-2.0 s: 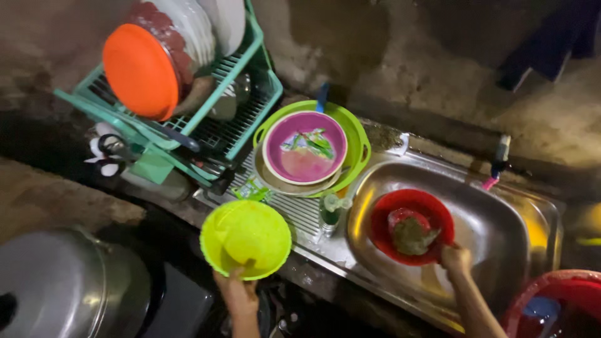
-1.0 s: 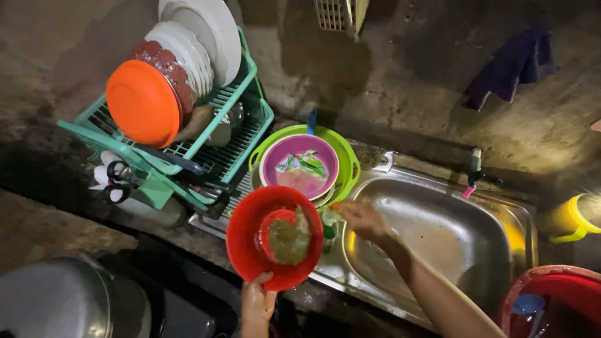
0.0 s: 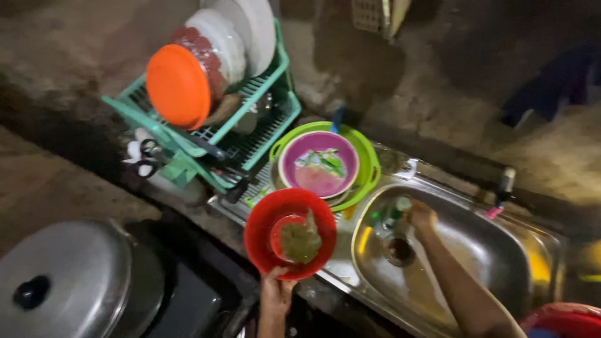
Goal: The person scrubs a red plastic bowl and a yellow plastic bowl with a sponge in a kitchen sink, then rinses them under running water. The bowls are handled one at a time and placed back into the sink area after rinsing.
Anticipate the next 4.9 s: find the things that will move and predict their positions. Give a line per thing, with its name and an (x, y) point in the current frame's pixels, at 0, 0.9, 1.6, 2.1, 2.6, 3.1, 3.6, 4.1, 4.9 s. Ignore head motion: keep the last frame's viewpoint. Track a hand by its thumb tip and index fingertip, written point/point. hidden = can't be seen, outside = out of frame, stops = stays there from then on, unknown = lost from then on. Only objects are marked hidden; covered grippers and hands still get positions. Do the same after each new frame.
red plastic bowl: (290, 234) (321, 208) (313, 211) (312, 211) (304, 203) (287, 213) (291, 212) (303, 213) (295, 210)
greenish scrubbing sponge: (300, 240) (290, 209) (300, 233) (282, 223) (275, 205) (266, 211) (300, 213) (299, 240) (306, 233)
green dish soap pump bottle: (392, 217) (408, 219) stops
left hand: (284, 269)/(276, 248) (298, 231)/(281, 210) (293, 240)/(274, 220) (293, 242)/(274, 224) (283, 239)/(261, 215) (273, 252)/(243, 234) (279, 248)/(254, 231) (284, 246)/(264, 227) (282, 243)/(252, 224)
right hand: (408, 203)/(406, 197) (303, 221)/(291, 207) (303, 230)/(295, 219) (300, 230)/(289, 220) (291, 212)/(287, 206) (282, 232)/(271, 218) (295, 227)/(289, 215) (290, 230)/(282, 223) (295, 229)/(286, 219)

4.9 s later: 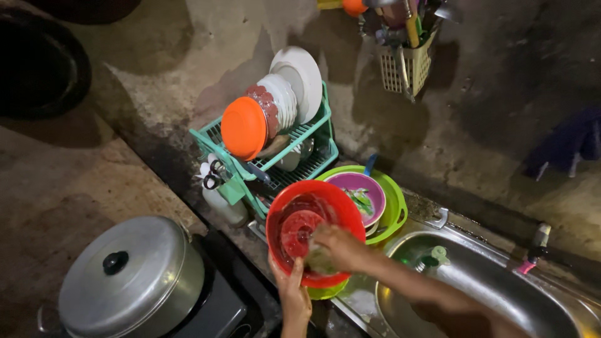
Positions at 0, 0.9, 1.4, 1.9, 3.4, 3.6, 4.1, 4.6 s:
red plastic bowl: (315, 233) (315, 227) (319, 220) (326, 233) (339, 244) (346, 244) (340, 239) (330, 233)
greenish scrubbing sponge: (321, 256) (319, 255) (314, 253) (326, 263) (336, 251) (320, 234) (336, 217) (343, 227)
left hand: (299, 259)/(277, 240) (304, 249)/(283, 226) (310, 247)/(286, 226) (313, 255)/(298, 234) (317, 262)/(309, 243) (320, 264)/(312, 243) (314, 258)/(306, 241) (310, 253)/(300, 235)
right hand: (312, 250)/(305, 241) (321, 274)/(314, 262) (327, 271)/(314, 256) (327, 280)/(330, 273) (322, 254)/(321, 244) (327, 249)/(323, 240) (329, 245)/(328, 241) (321, 244)/(323, 238)

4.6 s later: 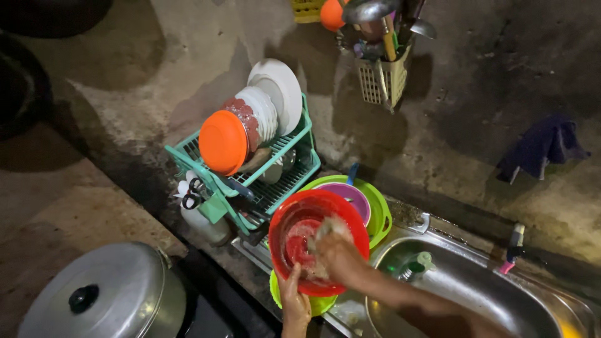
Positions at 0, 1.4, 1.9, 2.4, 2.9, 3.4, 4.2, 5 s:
red plastic bowl: (318, 242) (327, 240) (328, 238) (325, 237) (318, 236) (322, 234) (321, 236) (313, 221)
greenish scrubbing sponge: (331, 236) (302, 246) (301, 234) (326, 217) (325, 232) (312, 246) (308, 247) (328, 250)
left hand: (300, 265)/(288, 247) (306, 264)/(294, 244) (307, 265)/(293, 243) (307, 266)/(292, 242) (301, 264)/(287, 242) (305, 262)/(291, 239) (305, 265)/(287, 242) (307, 245)/(277, 220)
right hand: (310, 255)/(312, 248) (311, 258)/(305, 252) (309, 256)/(304, 246) (315, 248)/(313, 238) (311, 244)/(313, 245) (310, 251)/(309, 248) (310, 250)/(307, 248) (325, 268)/(319, 262)

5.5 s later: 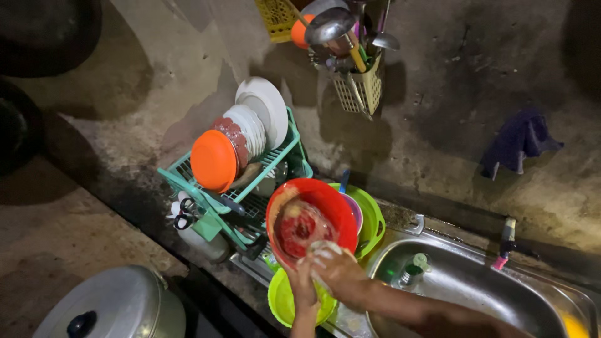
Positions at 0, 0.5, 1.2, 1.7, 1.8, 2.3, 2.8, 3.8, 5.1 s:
red plastic bowl: (312, 223) (323, 246) (353, 262) (354, 261) (354, 255) (355, 256) (333, 249) (328, 249) (349, 256)
greenish scrubbing sponge: (325, 257) (350, 247) (343, 228) (344, 235) (350, 216) (352, 216) (374, 247) (359, 254) (342, 228)
left hand: (309, 257)/(277, 235) (299, 262)/(286, 238) (336, 253)/(340, 245) (335, 254)/(341, 247) (336, 256)/(340, 246) (334, 251)/(342, 249) (298, 240)/(309, 229) (292, 239)/(300, 230) (326, 259)/(330, 245)
right hand: (324, 275)/(314, 266) (358, 257)/(348, 255) (342, 238)/(337, 223) (337, 239)/(330, 230) (346, 223)/(341, 216) (350, 229)/(343, 225) (371, 254)/(370, 238) (358, 257)/(349, 246) (339, 239)/(336, 229)

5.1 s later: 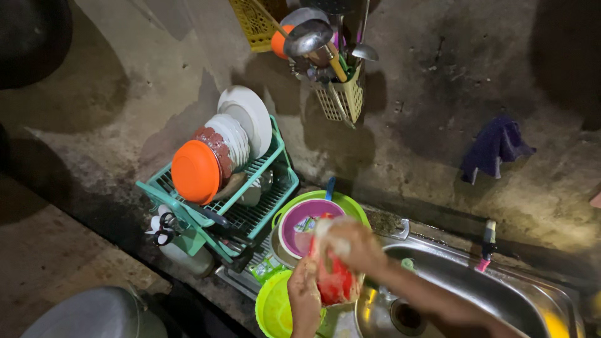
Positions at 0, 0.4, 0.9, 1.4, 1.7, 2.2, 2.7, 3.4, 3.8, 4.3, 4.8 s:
red plastic bowl: (336, 265) (338, 265) (338, 267) (333, 262) (333, 262) (333, 261) (333, 263) (345, 265) (345, 272) (345, 273) (354, 269)
greenish scrubbing sponge: (329, 237) (335, 230) (330, 242) (325, 259) (326, 255) (326, 253) (338, 231) (367, 227) (328, 250) (332, 246) (361, 217)
left hand: (314, 268)/(318, 254) (318, 272)/(317, 254) (315, 267)/(319, 254) (314, 267)/(318, 257) (313, 266)/(321, 262) (312, 268)/(320, 260) (314, 265)/(322, 261) (311, 274)/(318, 272) (322, 258)/(329, 267) (316, 264)/(322, 261) (330, 278)/(332, 268)
right hand: (326, 248)/(322, 238) (336, 239)/(325, 239) (328, 249)/(324, 250) (330, 262)/(325, 252) (327, 258)/(326, 246) (329, 251)/(325, 244) (330, 239)/(328, 226) (350, 213)/(338, 206) (325, 244)/(319, 228) (326, 241)/(321, 217) (345, 219)/(343, 211)

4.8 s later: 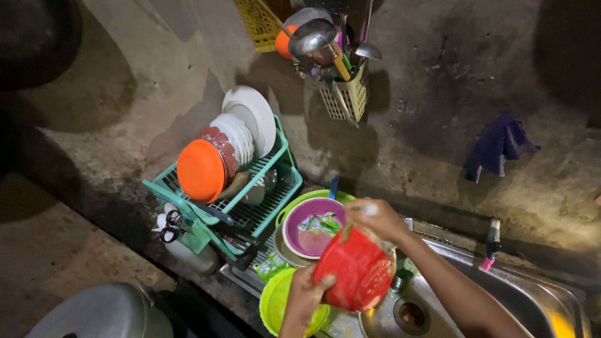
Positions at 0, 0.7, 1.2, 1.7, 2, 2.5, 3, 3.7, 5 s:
red plastic bowl: (355, 268) (352, 265) (356, 266) (359, 270) (357, 279) (347, 279) (347, 267) (330, 263) (346, 257)
greenish scrubbing sponge: (362, 216) (353, 219) (379, 223) (373, 219) (348, 235) (344, 247) (340, 267) (356, 256) (349, 285)
left hand: (332, 276)/(334, 267) (326, 269)/(332, 263) (328, 278)/(334, 268) (333, 269)/(340, 261) (344, 271)/(349, 260) (326, 253)/(332, 249) (321, 254)/(331, 249) (305, 248)/(312, 239) (321, 267)/(326, 256)
right hand: (347, 218)/(344, 210) (341, 221)/(339, 211) (353, 211)/(345, 209) (345, 221)/(342, 218) (339, 234)/(338, 227) (334, 250)/(333, 242) (337, 265)/(331, 258) (350, 245)/(350, 238) (346, 315)/(349, 292)

